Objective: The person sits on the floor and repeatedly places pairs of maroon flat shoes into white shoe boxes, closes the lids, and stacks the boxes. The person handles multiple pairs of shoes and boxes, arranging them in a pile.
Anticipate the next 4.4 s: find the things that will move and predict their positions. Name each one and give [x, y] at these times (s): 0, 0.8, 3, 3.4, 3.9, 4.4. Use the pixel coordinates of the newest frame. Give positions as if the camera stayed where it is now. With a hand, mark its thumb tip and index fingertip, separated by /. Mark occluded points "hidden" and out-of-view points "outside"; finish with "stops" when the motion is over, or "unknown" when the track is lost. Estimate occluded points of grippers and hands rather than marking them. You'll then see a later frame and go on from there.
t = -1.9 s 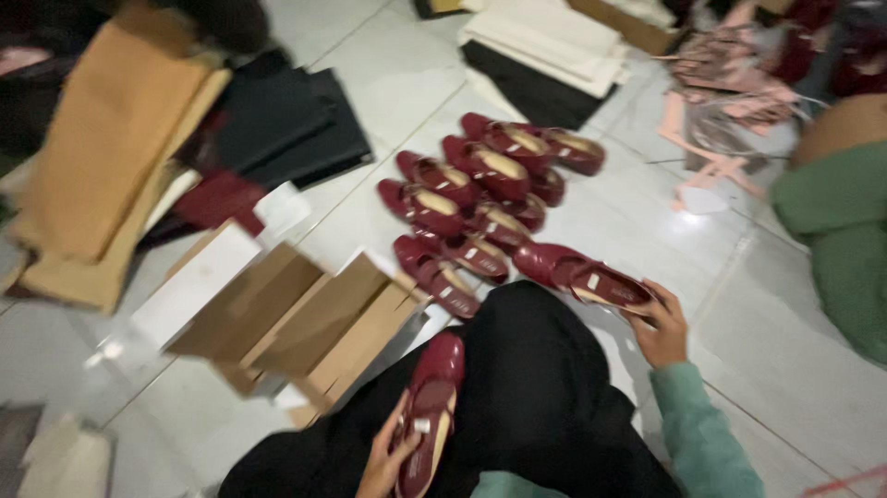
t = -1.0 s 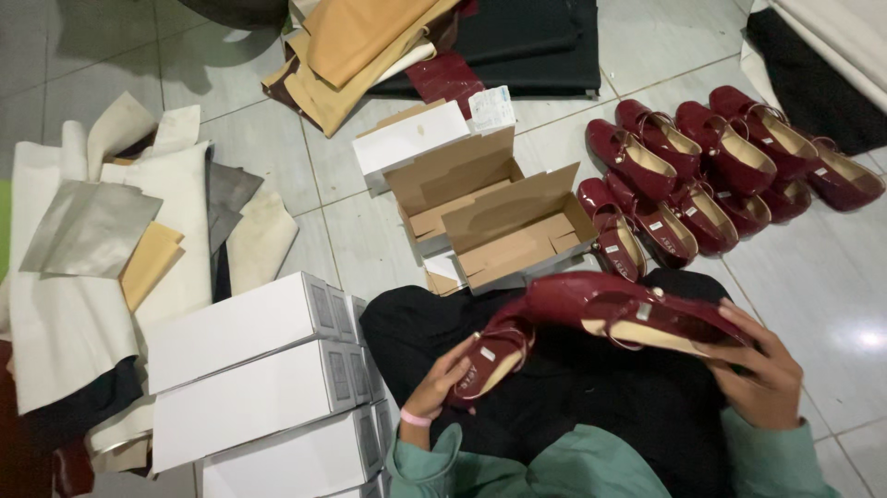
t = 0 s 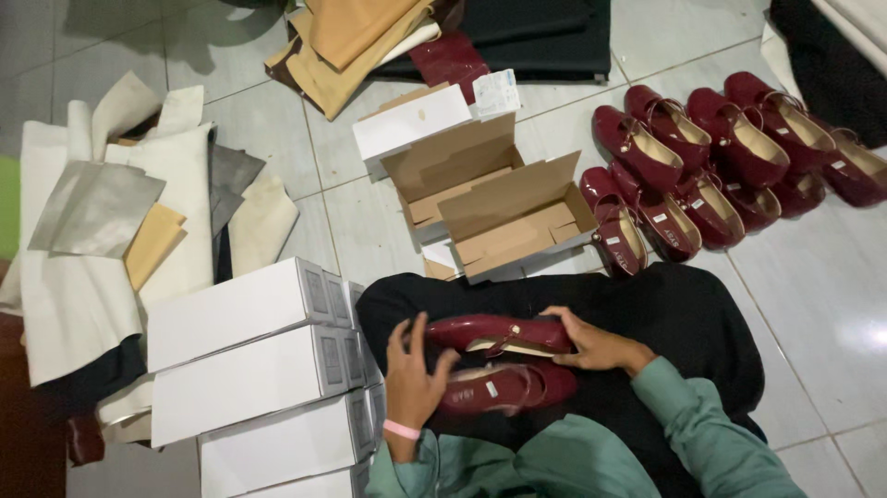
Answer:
maroon flat shoe: [504, 389] [509, 355] [516, 246] stops
maroon flat shoe: [499, 335] [511, 325] [513, 222] stops
left hand: [454, 354]/[419, 314] [483, 358]/[474, 305] unknown
right hand: [554, 359]/[540, 313] [559, 389]/[542, 302] [574, 244]/[572, 205] [584, 239]/[585, 207] [575, 251]/[572, 205] [566, 245]/[578, 206]

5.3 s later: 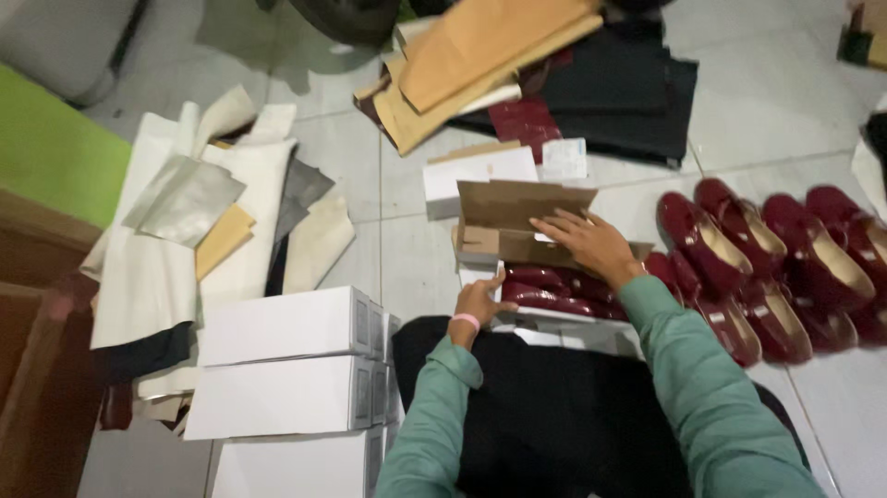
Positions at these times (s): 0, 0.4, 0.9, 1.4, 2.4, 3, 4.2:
left hand: [515, 313]/[502, 272] [509, 306]/[482, 265] [536, 317]/[543, 306] [532, 317]/[544, 308] [526, 318]/[537, 311] [511, 314]/[531, 302] [495, 318]/[521, 299]
right hand: [544, 255]/[532, 220] [591, 327]/[555, 296] [587, 326]/[564, 299] [587, 328]/[567, 301] [590, 323]/[573, 300] [609, 332]/[576, 305] [605, 331]/[604, 301]

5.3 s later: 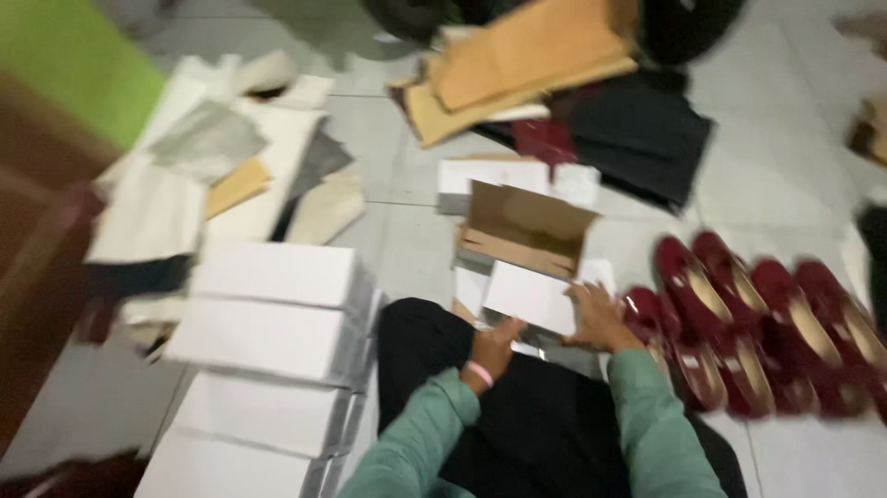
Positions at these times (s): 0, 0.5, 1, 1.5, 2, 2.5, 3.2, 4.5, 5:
white shoe box: [534, 300] [430, 345] [217, 441] [236, 403] [257, 388] stops
white shoe box: [524, 232] [524, 232] [524, 228] [538, 267] [536, 287] [534, 297] [597, 276] [641, 211] [641, 211]
white shoe box: hidden hidden hidden hidden hidden hidden [500, 270] [530, 312] [545, 312]
left hand: [509, 336]/[523, 324] [440, 372]/[379, 343] [197, 464]/[190, 468] [207, 433]/[219, 403] [444, 370]/[422, 348] [488, 259]/[488, 274] [483, 309]/[510, 303] [496, 327]/[468, 280] [498, 312]/[507, 308]
right hand: [569, 340]/[571, 296] [491, 401]/[497, 335] [532, 276]/[535, 249] [556, 326]/[543, 307] [572, 332]/[576, 311] [582, 345]/[590, 326] [627, 329]/[632, 323] [555, 335]/[574, 333] [558, 315]/[565, 307]

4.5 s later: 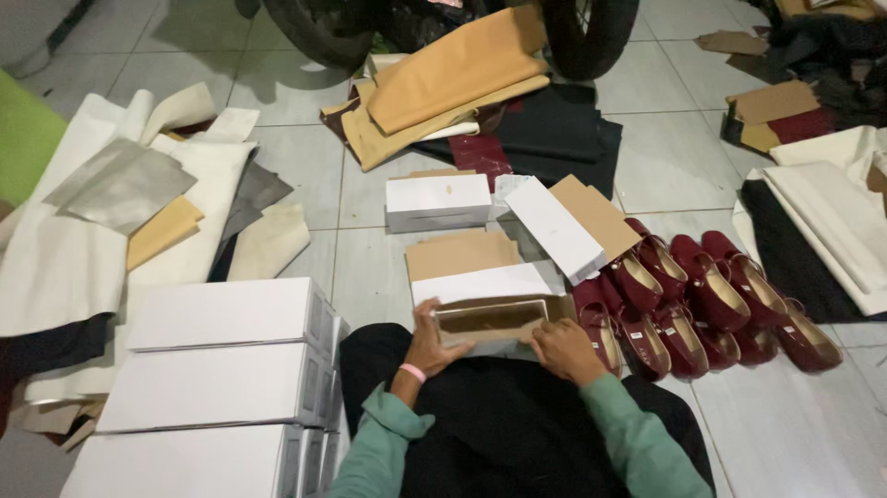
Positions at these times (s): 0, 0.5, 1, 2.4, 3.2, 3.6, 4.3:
white shoe box: [499, 322] [511, 321] [513, 310] [513, 306] [541, 344] [515, 355] [587, 266]
white shoe box: hidden hidden hidden hidden hidden [497, 263] [470, 283]
left hand: [469, 343]/[436, 300] [468, 328]/[476, 323] [472, 323]/[483, 319] [417, 285]/[441, 277] [474, 334]/[472, 298] [441, 304]/[456, 316] [440, 335]/[464, 306]
right hand: [525, 341]/[541, 336] [525, 322]/[529, 313] [553, 333]/[552, 315] [567, 326]/[585, 325] [581, 415]/[647, 364] [558, 420]/[591, 362] [574, 329]/[620, 321]

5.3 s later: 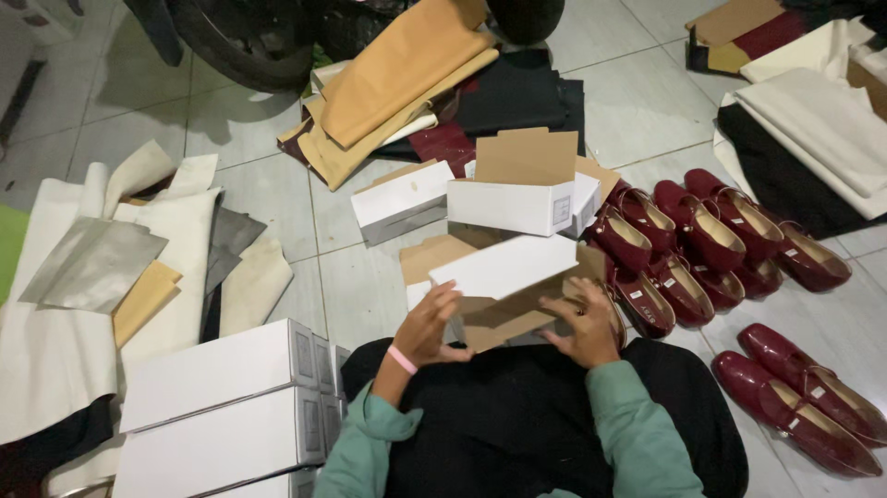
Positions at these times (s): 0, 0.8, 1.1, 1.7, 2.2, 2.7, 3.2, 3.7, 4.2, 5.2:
white shoe box: [510, 290] [489, 295] [488, 294] [498, 291] [505, 293] [482, 311] [483, 316] [488, 304] [501, 292] [501, 292]
maroon flat shoe: [793, 415] [793, 415] [793, 415] [793, 415] [793, 415] [793, 415] [793, 415] [793, 415] [793, 415] [727, 364]
maroon flat shoe: [814, 380] [814, 380] [814, 380] [814, 380] [814, 380] [814, 380] [814, 380] [814, 380] [814, 380] [767, 400]
left hand: [477, 354]/[462, 300] [456, 317]/[460, 297] [450, 313]/[461, 308] [465, 312]/[454, 299] [476, 309]/[463, 295] [393, 313]/[423, 306] [407, 319]/[398, 301] [428, 259]/[430, 266] [393, 293]/[386, 288] [580, 405]/[578, 366]
right hand: [549, 330]/[555, 304] [510, 300]/[517, 285] [530, 302]/[528, 287] [553, 278]/[550, 271] [534, 287]/[547, 263] [576, 302]/[571, 270] [525, 336]/[532, 311] [547, 334]/[542, 325] [687, 304]/[714, 299] [696, 400]/[726, 392]

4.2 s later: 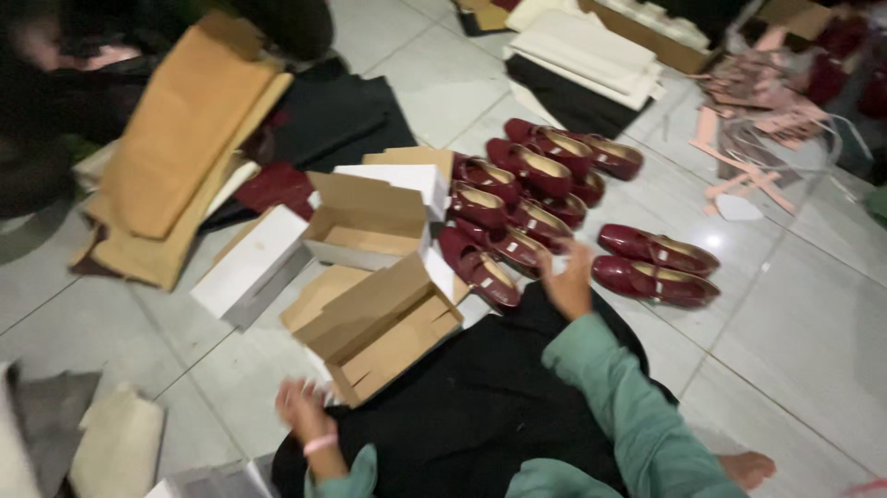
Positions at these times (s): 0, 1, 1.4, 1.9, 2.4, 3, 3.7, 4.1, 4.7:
maroon flat shoe: [654, 282] [589, 291] [527, 337] [479, 341] [504, 372] [509, 370] [518, 372] [509, 375] [494, 358]
maroon flat shoe: [657, 249] [627, 304] [552, 366] [538, 378] [522, 412] [528, 408] [544, 408] [528, 404] [507, 387]
left hand: [290, 379]/[281, 378] [492, 397]/[478, 361] [519, 399]/[490, 358] [468, 397]/[438, 365] [455, 427]/[468, 384] [468, 430]/[473, 389] outside/[495, 410] [511, 480]/[475, 397] [482, 436]/[430, 384]
right hand: [543, 256]/[559, 242] [581, 333]/[598, 315] [532, 382]/[540, 347] [618, 415]/[563, 383] [579, 395]/[545, 374] [579, 373]/[559, 353] [579, 358]/[564, 343] [570, 378]/[514, 309] [552, 377]/[513, 311]

